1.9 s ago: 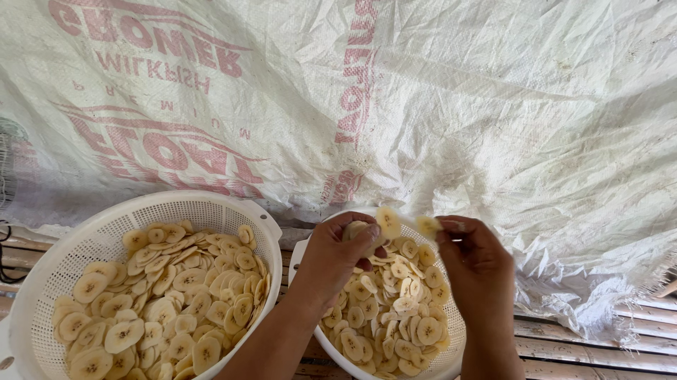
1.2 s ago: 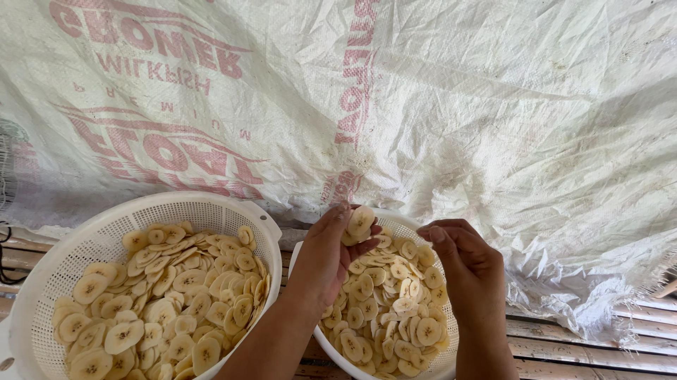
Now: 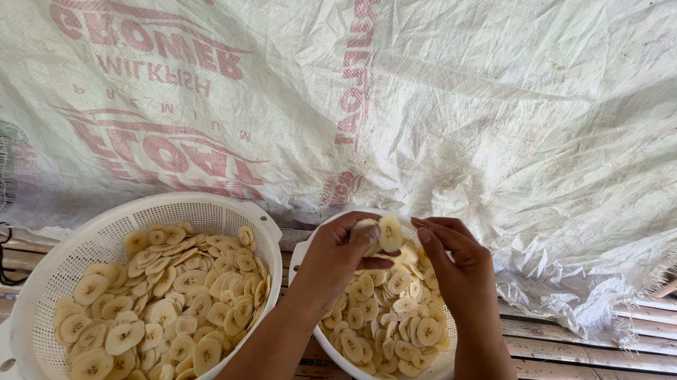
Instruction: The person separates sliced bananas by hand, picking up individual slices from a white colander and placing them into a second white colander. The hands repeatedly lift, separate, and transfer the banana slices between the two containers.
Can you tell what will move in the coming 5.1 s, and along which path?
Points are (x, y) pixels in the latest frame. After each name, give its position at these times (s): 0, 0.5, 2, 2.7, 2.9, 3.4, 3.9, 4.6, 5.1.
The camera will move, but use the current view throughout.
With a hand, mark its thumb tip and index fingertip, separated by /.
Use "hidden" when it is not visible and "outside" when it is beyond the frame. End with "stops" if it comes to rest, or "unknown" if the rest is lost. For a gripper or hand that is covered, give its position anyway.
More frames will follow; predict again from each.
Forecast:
bunch of banana slices: (379, 233) (378, 231) (375, 217) hidden hidden hidden hidden hidden hidden
bunch of banana slices: hidden hidden hidden hidden hidden hidden hidden (222, 206) (371, 234)
left hand: (375, 229)/(388, 225) (361, 224)/(380, 215) (364, 220)/(375, 204) (359, 229)/(362, 219) (259, 205)/(265, 189) (191, 250)/(206, 234) (187, 248)/(190, 234) (220, 203)/(225, 187) (366, 225)/(364, 217)
right hand: (422, 233)/(415, 220) (401, 252)/(404, 237) (430, 234)/(432, 221) (409, 240)/(402, 231) (406, 241)/(398, 232) (414, 238)/(404, 233) (413, 239)/(403, 234) (388, 256)/(378, 243) (401, 251)/(400, 222)

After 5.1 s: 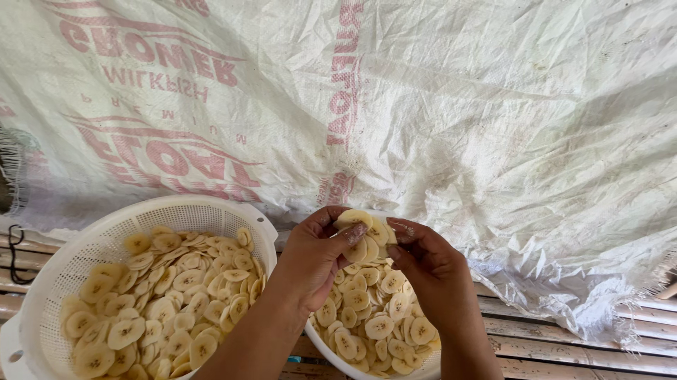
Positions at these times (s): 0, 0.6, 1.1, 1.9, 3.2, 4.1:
bunch of banana slices: (363, 234) (363, 237) (346, 225) (368, 245) (366, 233) (350, 218)
left hand: (358, 225)/(357, 217) (356, 232)/(356, 222) (340, 216)/(342, 208) (362, 235)/(374, 229) (364, 256)/(363, 204) (364, 233)/(361, 204)
right hand: (392, 250)/(392, 222) (394, 247)/(392, 235) (417, 238)/(409, 234) (408, 240)/(404, 224) (374, 257)/(373, 236) (402, 239)/(399, 227)

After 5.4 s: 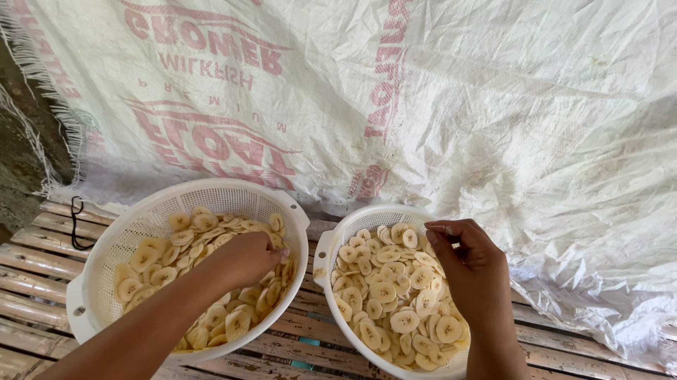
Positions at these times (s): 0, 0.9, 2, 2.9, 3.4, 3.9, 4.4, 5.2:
bunch of banana slices: hidden (302, 226) (393, 227) (408, 231) (405, 221) (397, 222) (396, 223) (381, 218)
left hand: (285, 251)/(260, 262) (292, 226)/(300, 203) (375, 221)/(391, 208) (382, 222)/(401, 212) (392, 230)/(407, 215) (385, 222)/(391, 204) (388, 221)/(389, 204) (386, 221)/(381, 197)
right hand: (432, 237)/(429, 228) (415, 247)/(408, 234) (412, 241)/(411, 221) (443, 232)/(437, 221) (410, 242)/(411, 223) (453, 227)/(450, 211) (426, 240)/(422, 227) (438, 235)/(435, 221)

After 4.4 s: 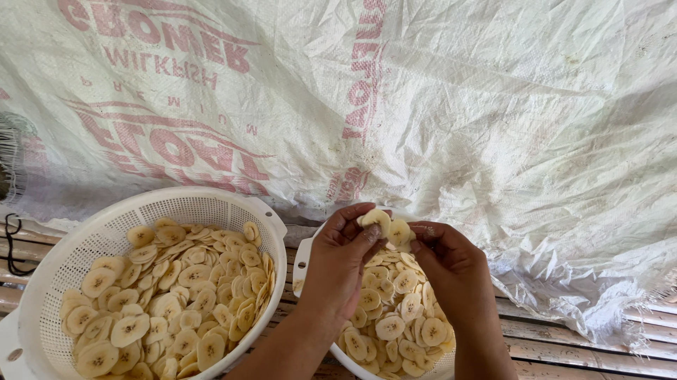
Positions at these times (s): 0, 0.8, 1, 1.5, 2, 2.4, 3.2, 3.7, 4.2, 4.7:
bunch of banana slices: (382, 227) (367, 223) (378, 230) (387, 237) (402, 245) hidden hidden hidden hidden hidden
bunch of banana slices: hidden hidden hidden hidden hidden hidden hidden (258, 285) (253, 269) (312, 250)
left hand: (375, 226)/(374, 208) (373, 226)/(366, 200) (388, 234)/(388, 218) (394, 244)/(391, 239) (398, 249)/(392, 245) (380, 239)/(388, 227) (250, 284)/(235, 272) (256, 313)/(257, 265) (247, 270)/(250, 252) (304, 252)/(312, 228)
right hand: (413, 243)/(408, 230) (426, 237)/(422, 223) (413, 245)/(410, 230) (410, 247)/(406, 234) (419, 248)/(420, 244) (422, 245)/(419, 230) (422, 245)/(416, 229) (420, 244)/(413, 227) (409, 248)/(401, 235) (386, 269)/(383, 237)

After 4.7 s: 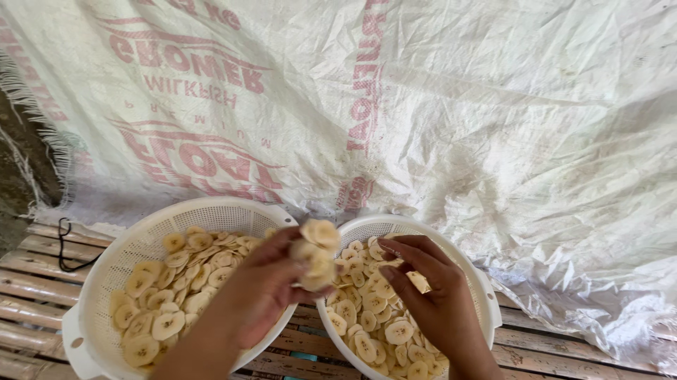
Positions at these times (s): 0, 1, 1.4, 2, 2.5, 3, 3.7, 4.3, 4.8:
bunch of banana slices: (316, 253) (380, 256) (386, 261) (376, 255) (377, 249) (383, 259) (378, 256) (375, 248) (369, 245)
left hand: (308, 254)/(318, 232) (375, 247)/(384, 237) (384, 251)/(394, 252) (367, 247)/(383, 230) (353, 234)/(376, 225) (368, 252)/(387, 232) (380, 259)/(392, 235) (378, 244)/(381, 230) (373, 242)/(372, 230)
right hand: (383, 272)/(381, 242) (438, 239)/(434, 229) (409, 254)/(407, 238) (381, 264)/(386, 239) (418, 251)/(414, 254) (391, 263)/(394, 252) (395, 255)/(396, 235) (402, 255)/(405, 232) (424, 243)/(422, 246)

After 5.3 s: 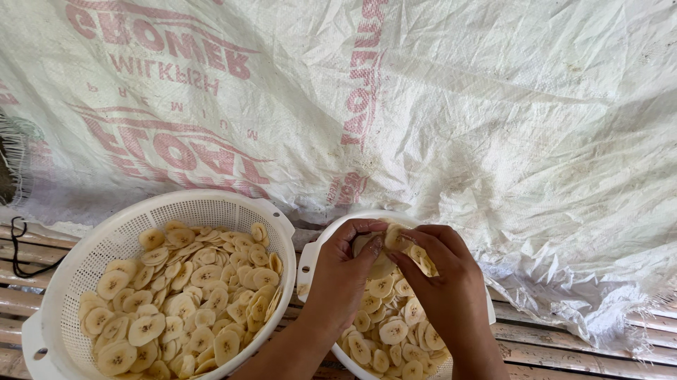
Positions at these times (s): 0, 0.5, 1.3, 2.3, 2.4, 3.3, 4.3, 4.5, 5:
left hand: (380, 240)/(385, 229) (381, 235)/(381, 229) (373, 232)/(373, 226) (382, 251)/(386, 221) (362, 237)/(367, 211) (376, 237)/(380, 211) (356, 232)/(364, 210) (366, 239)/(374, 216) (359, 235)/(366, 214)
right hand: (396, 255)/(407, 232) (399, 255)/(394, 237) (442, 233)/(444, 227) (444, 240)/(439, 231) (451, 237)/(443, 236) (416, 245)/(413, 235) (402, 257)/(405, 242) (384, 268)/(388, 244) (443, 236)/(444, 227)

